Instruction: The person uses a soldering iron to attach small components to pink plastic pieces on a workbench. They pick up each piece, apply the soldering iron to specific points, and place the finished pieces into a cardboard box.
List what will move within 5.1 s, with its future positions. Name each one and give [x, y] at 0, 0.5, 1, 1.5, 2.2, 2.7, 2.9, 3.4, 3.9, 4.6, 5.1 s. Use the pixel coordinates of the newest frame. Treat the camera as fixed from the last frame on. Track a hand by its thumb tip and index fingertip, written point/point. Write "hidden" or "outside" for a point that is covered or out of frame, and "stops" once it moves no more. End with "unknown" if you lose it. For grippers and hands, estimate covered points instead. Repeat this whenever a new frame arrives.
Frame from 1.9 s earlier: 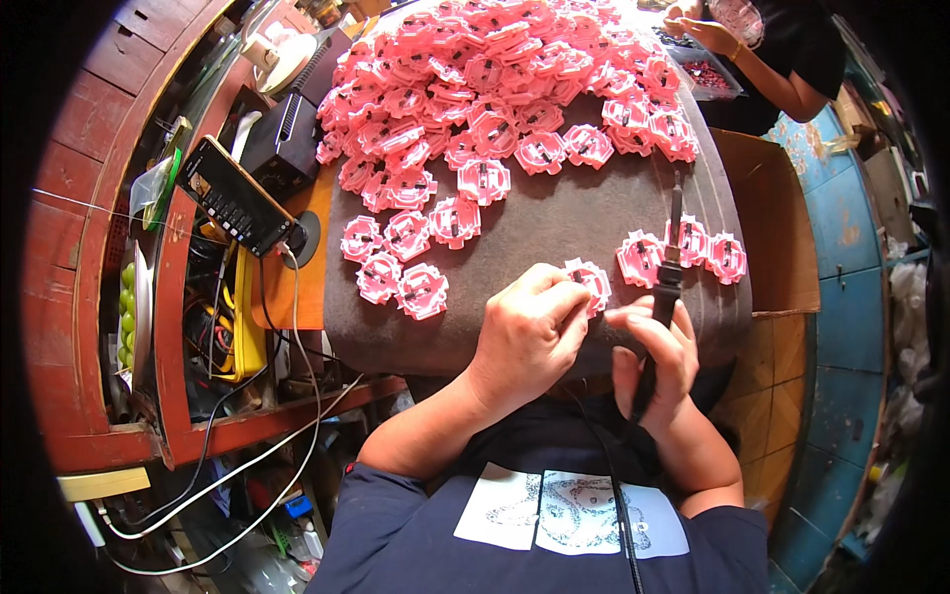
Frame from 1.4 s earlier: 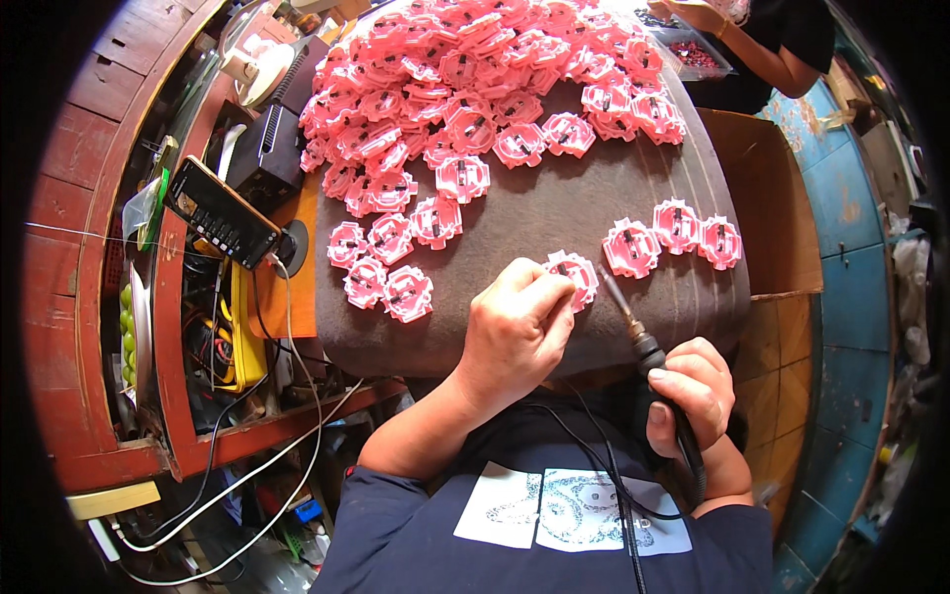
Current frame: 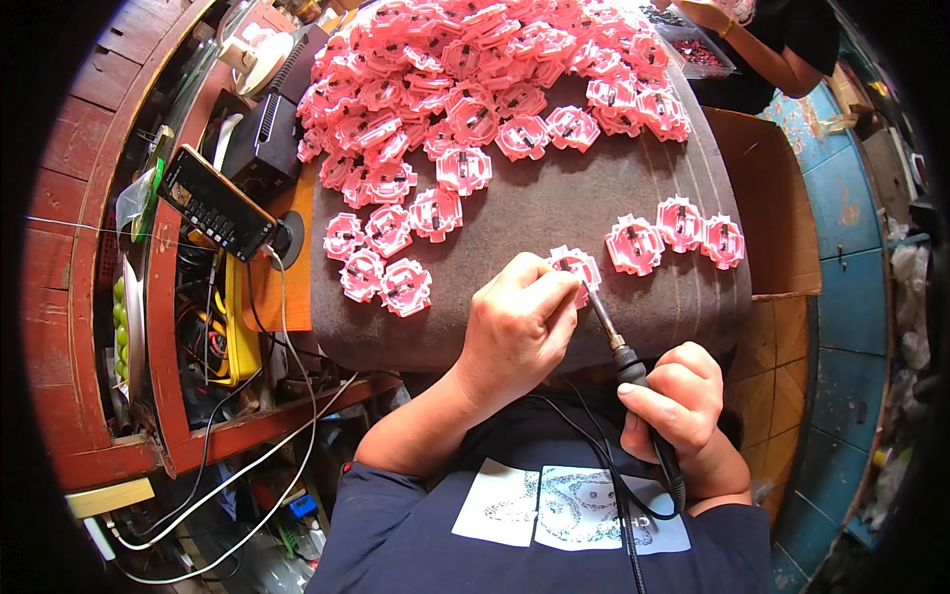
soldering iron: [629, 367] [673, 329] [665, 268] [633, 233] [634, 234] [657, 219] [660, 214] [660, 215] [663, 217] [714, 203] [722, 218]
pink plastic piece: [572, 275] [572, 276] [573, 276] [573, 275] [571, 275] [596, 261] [600, 258] [602, 257] [603, 255] [651, 227] [650, 228]
pink plastic piece: [522, 137] [522, 137] [522, 137] [522, 137] [522, 137] [522, 137] [522, 137] [522, 137] [526, 142] [569, 273] [569, 273]
pink plastic piece: [572, 128] [572, 128] [572, 128] [572, 128] [572, 128] [572, 128] [572, 128] [572, 128] [572, 128] [572, 124] [566, 194]
left hand: [568, 298]/[576, 287] [567, 297]/[575, 287] [573, 296]/[578, 284] [572, 297]/[578, 283] [570, 297]/[574, 281] [536, 194]/[530, 172] [527, 170]/[513, 145] [480, 190]/[459, 157] [536, 179]/[527, 159] [587, 180]/[589, 148] [550, 225]/[566, 201]
right hand: [621, 404]/[622, 388] [650, 371]/[663, 355] [603, 324]/[622, 298] [577, 315]/[596, 255] [578, 310]/[595, 256] [600, 291]/[620, 235] [603, 288]/[624, 231] [604, 286]/[626, 233] [604, 282]/[625, 230] [652, 265]/[677, 212] [654, 279]/[683, 236]

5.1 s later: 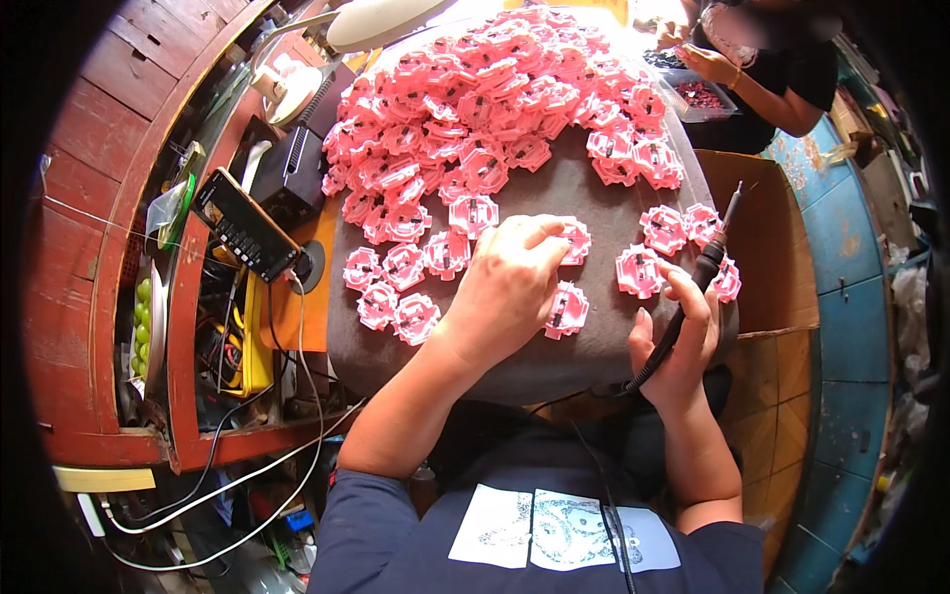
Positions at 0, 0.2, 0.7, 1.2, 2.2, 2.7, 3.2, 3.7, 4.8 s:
soldering iron: [710, 260] [710, 277] [646, 277] [631, 268] [627, 286] [625, 280] [629, 311] [650, 315] [626, 391]
left hand: [551, 268]/[565, 247] [556, 328]/[567, 291] [570, 345]/[571, 311] [537, 341]/[557, 320] [552, 351]/[572, 323] [571, 348]/[582, 329] [574, 336]/[576, 328] stops
right hand: [646, 319]/[671, 278] [643, 333]/[669, 301] [597, 347]/[605, 307] [601, 334]/[596, 289] [594, 354]/[584, 317] [588, 348]/[589, 310] [581, 361]/[583, 338] [601, 376]/[616, 345] [633, 422]/[629, 404]

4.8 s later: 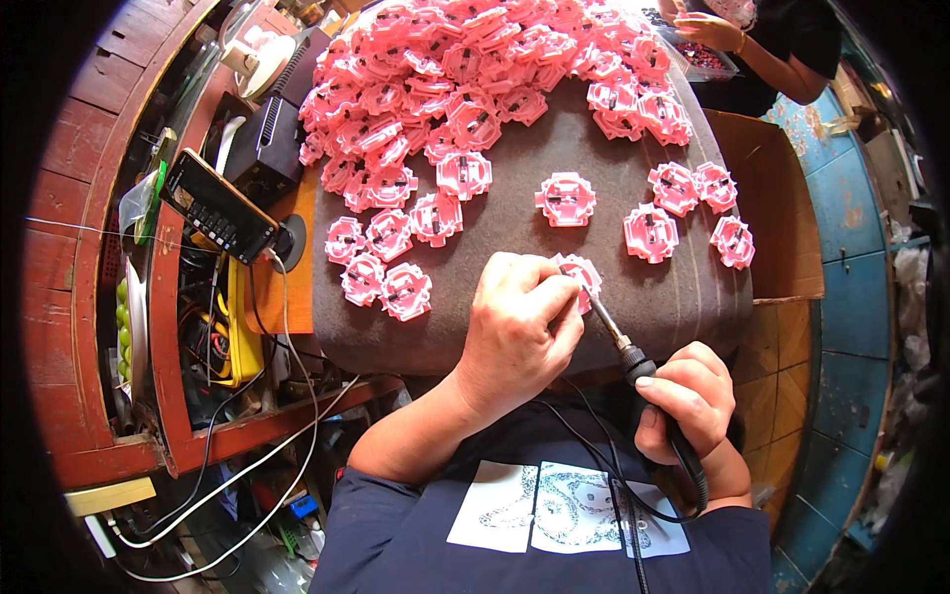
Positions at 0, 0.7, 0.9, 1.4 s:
soldering iron: [637, 365] [655, 357] [666, 328] [640, 253]
right hand: [644, 397]/[641, 381] [648, 394]/[656, 373] [645, 374]/[662, 351] [591, 320]/[607, 281]

